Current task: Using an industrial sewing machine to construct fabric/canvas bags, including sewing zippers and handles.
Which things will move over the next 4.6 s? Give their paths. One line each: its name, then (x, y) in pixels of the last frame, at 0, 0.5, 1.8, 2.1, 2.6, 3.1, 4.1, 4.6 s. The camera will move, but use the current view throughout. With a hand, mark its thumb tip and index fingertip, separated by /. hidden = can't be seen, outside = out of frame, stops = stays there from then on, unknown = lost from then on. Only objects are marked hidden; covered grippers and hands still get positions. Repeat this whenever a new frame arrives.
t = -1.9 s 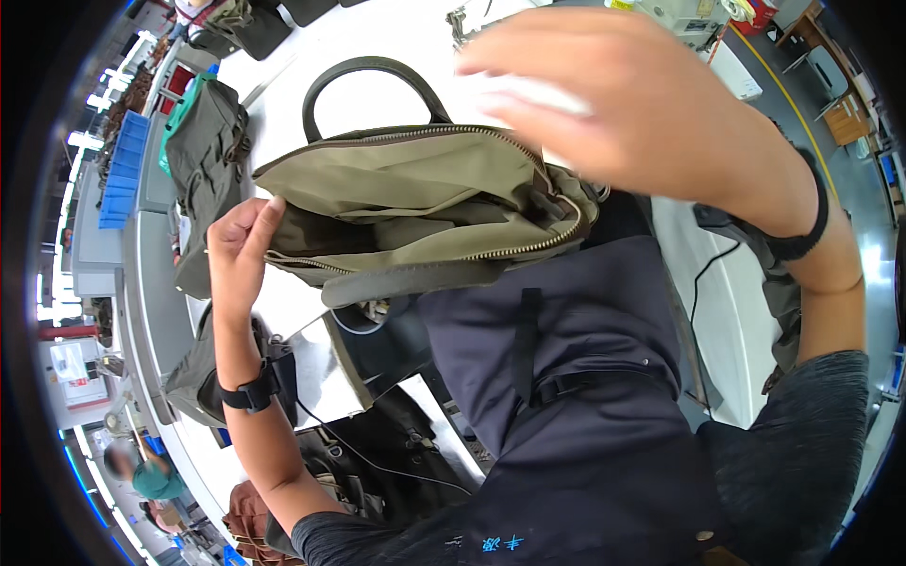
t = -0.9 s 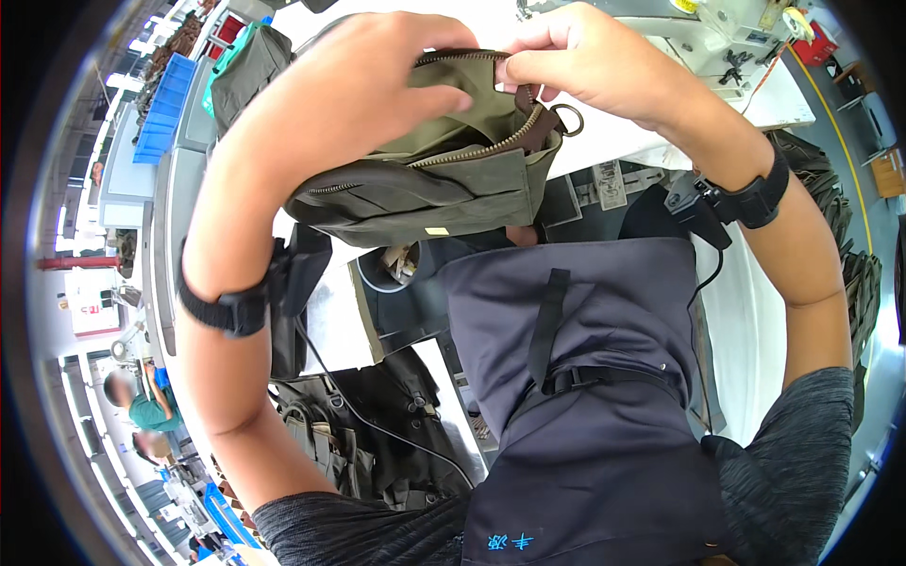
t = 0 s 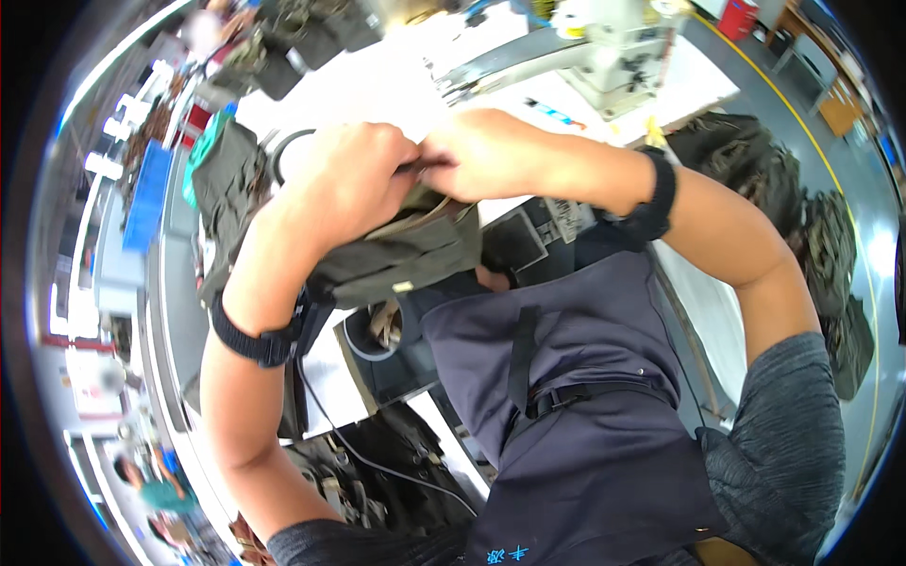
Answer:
olive green canvas zipper bag: (396, 238) (380, 237) (396, 234) (414, 210) (390, 213) (395, 220) (335, 215) (349, 188)
left hand: (403, 178)/(400, 164) (400, 178)/(409, 152) (357, 135)/(387, 125) (382, 148)/(392, 141) (397, 175)/(386, 161) (394, 171)/(395, 164) (303, 166)/(299, 156) (440, 274)/(411, 234)

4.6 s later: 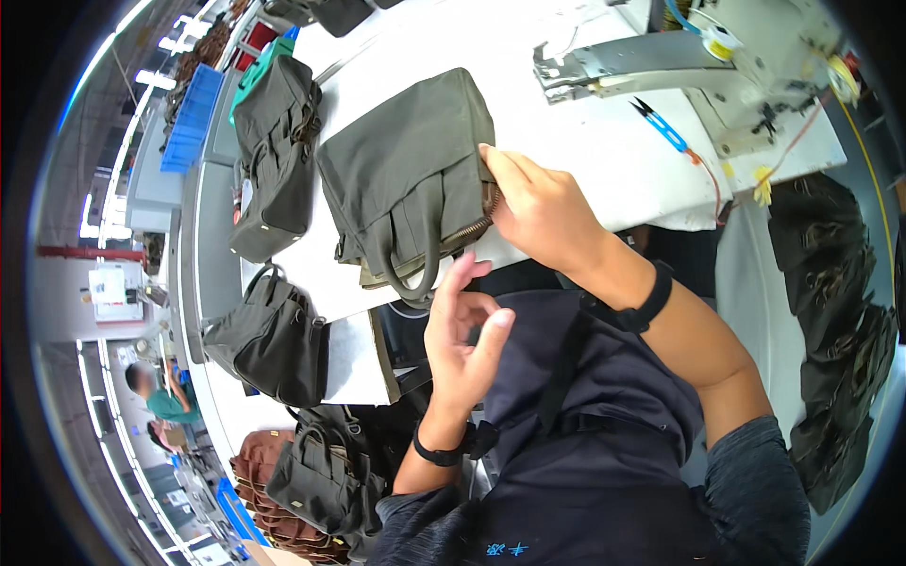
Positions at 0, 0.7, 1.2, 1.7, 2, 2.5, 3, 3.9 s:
olive green canvas zipper bag: (408, 173) (428, 124) (425, 98) (446, 106) (458, 103) (442, 97) (442, 78) (455, 80)
left hand: (501, 310)/(476, 253) (379, 170)/(411, 143) (375, 108)/(397, 88) (372, 131)/(392, 111) (383, 128)/(407, 107) (418, 67)/(429, 52) (454, 0)/outside (428, 44)/(442, 27)
right hand: (506, 196)/(485, 149) (496, 176)/(494, 142) (538, 162)/(537, 144) (496, 166)/(499, 146) (513, 172)/(523, 157) (620, 80)/(624, 69) (556, 34)/(560, 31) (551, 40)/(559, 43)

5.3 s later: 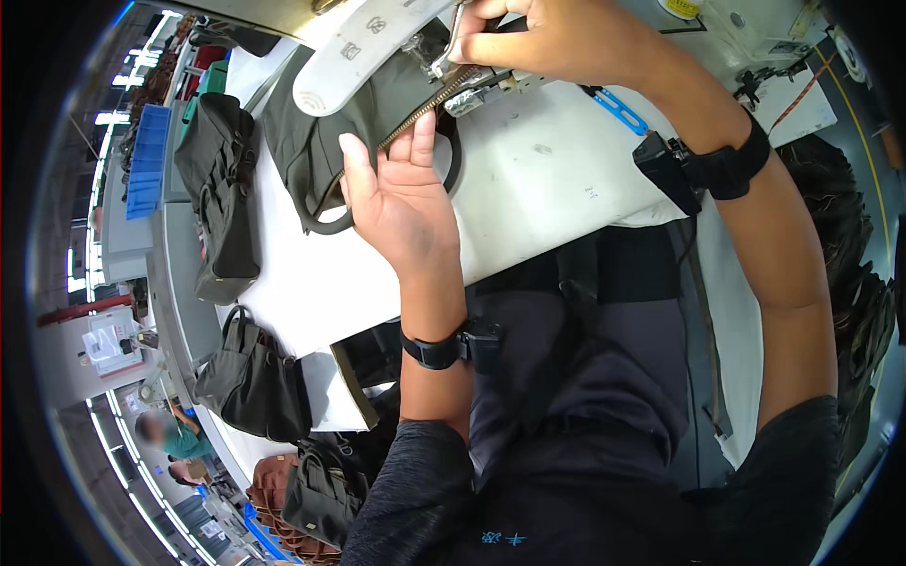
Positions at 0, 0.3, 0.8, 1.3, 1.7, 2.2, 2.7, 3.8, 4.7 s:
olive green canvas zipper bag: (347, 130) (344, 137) (354, 119) (343, 115) (353, 104) (345, 115) (344, 127) (347, 126) (341, 117)
left hand: (334, 139)/(364, 105) (370, 101)/(398, 67) (378, 58)/(411, 25) (400, 54)/(419, 32) (389, 50)/(415, 26) (401, 54)/(420, 38) (414, 90)/(425, 75) (426, 97)/(442, 82) (393, 102)/(393, 111)
right hand: (463, 47)/(480, 53) (466, 46)/(465, 41) (451, 38)/(474, 42) (438, 32)/(462, 34) (435, 18)/(458, 22) (450, 24)/(474, 30) (457, 21)/(480, 24) (454, 24)/(482, 25) (457, 34)/(490, 39)

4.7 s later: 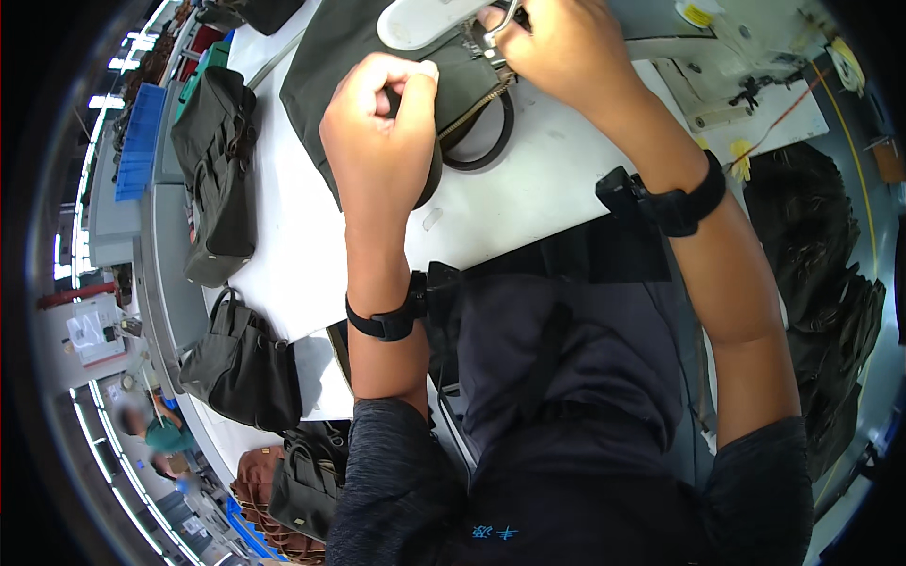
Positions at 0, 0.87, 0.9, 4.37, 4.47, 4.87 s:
olive green canvas zipper bag: (368, 85) (371, 95) (369, 93) (369, 100) (399, 91) (385, 63)
left hand: (424, 74)/(422, 84) (442, 112)/(447, 71) (437, 112)/(441, 72) (439, 109)/(465, 73) (427, 118)/(454, 73) (399, 116)/(410, 74)
right hand: (490, 18)/(519, 27) (482, 11)/(502, 14) (481, 11)/(501, 14) unknown

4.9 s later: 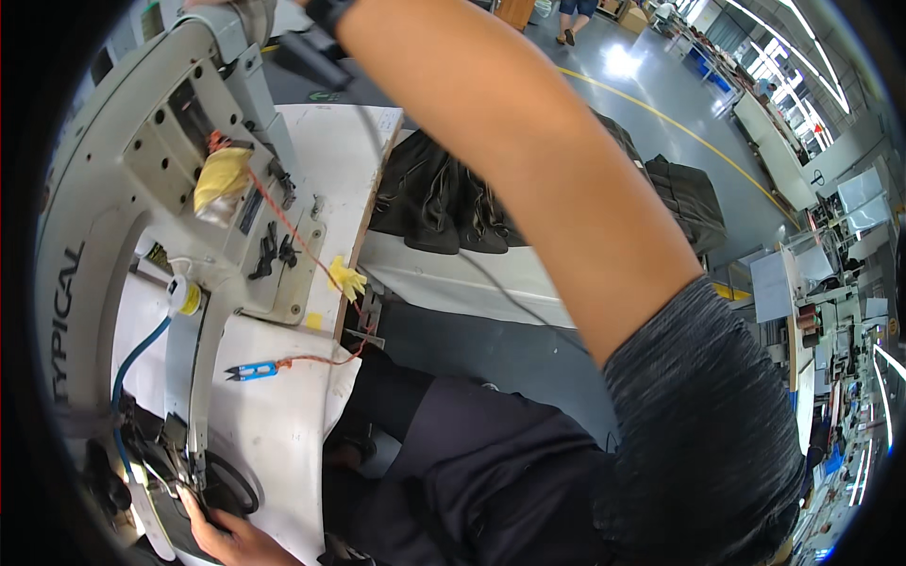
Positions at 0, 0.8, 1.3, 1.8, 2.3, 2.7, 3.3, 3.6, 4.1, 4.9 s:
olive green canvas zipper bag: (170, 495) (181, 524) (176, 522) (173, 523) (179, 529) (175, 528) (172, 529) (170, 525) (173, 530) (177, 532)
left hand: (206, 512)/(182, 490) (213, 496)/(191, 476) (221, 503)/(198, 480) (217, 507)/(192, 480) (218, 507)/(193, 482) (216, 507)/(198, 487) (210, 499)/(196, 484) (208, 496)/(194, 482) (202, 493)/(192, 481) (194, 490)/(189, 478)
right hand: (192, 2)/outside (223, 339)/(216, 338) (175, 448)/(170, 434) (212, 474)/(211, 476) (199, 475)/(206, 480) (196, 469)/(205, 475) (187, 457)/(205, 474) (190, 452)/(203, 457) (166, 457)/(177, 458) (169, 448)/(192, 452)

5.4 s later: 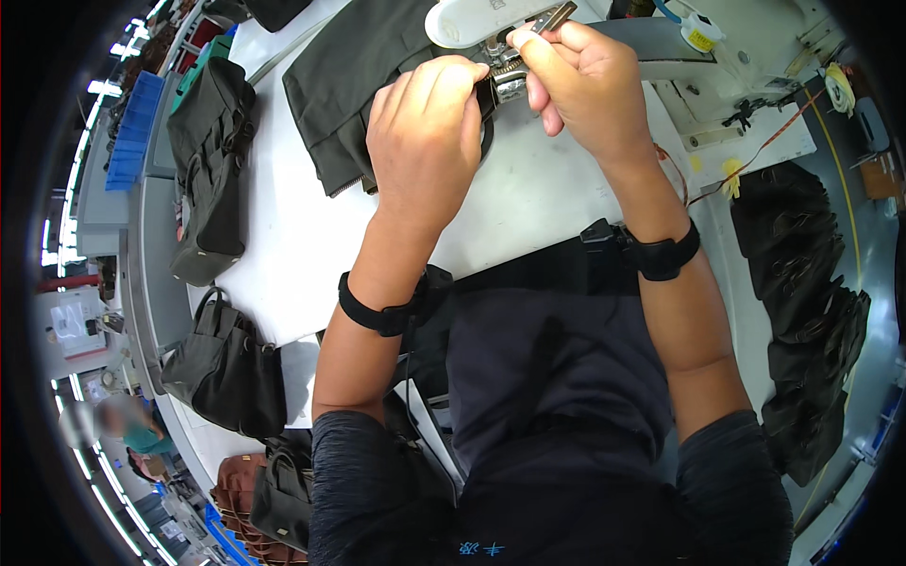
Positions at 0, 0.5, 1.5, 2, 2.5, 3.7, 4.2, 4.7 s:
olive green canvas zipper bag: (365, 88) (379, 106) (449, 230) (448, 224) (450, 228) (444, 222) (447, 227) (452, 232)
left hand: (467, 89)/(480, 76) (470, 55)/(487, 18) (484, 78)/(487, 85) (504, 32)/outside (478, 59)/(492, 45) (435, 70)/(434, 73) (448, 76)/(440, 80) (471, 75)/(466, 55)
right hand: (519, 38)/(516, 58) (526, 35)/(511, 45) (524, 40)/(508, 50) (542, 45)/(539, 54) unknown

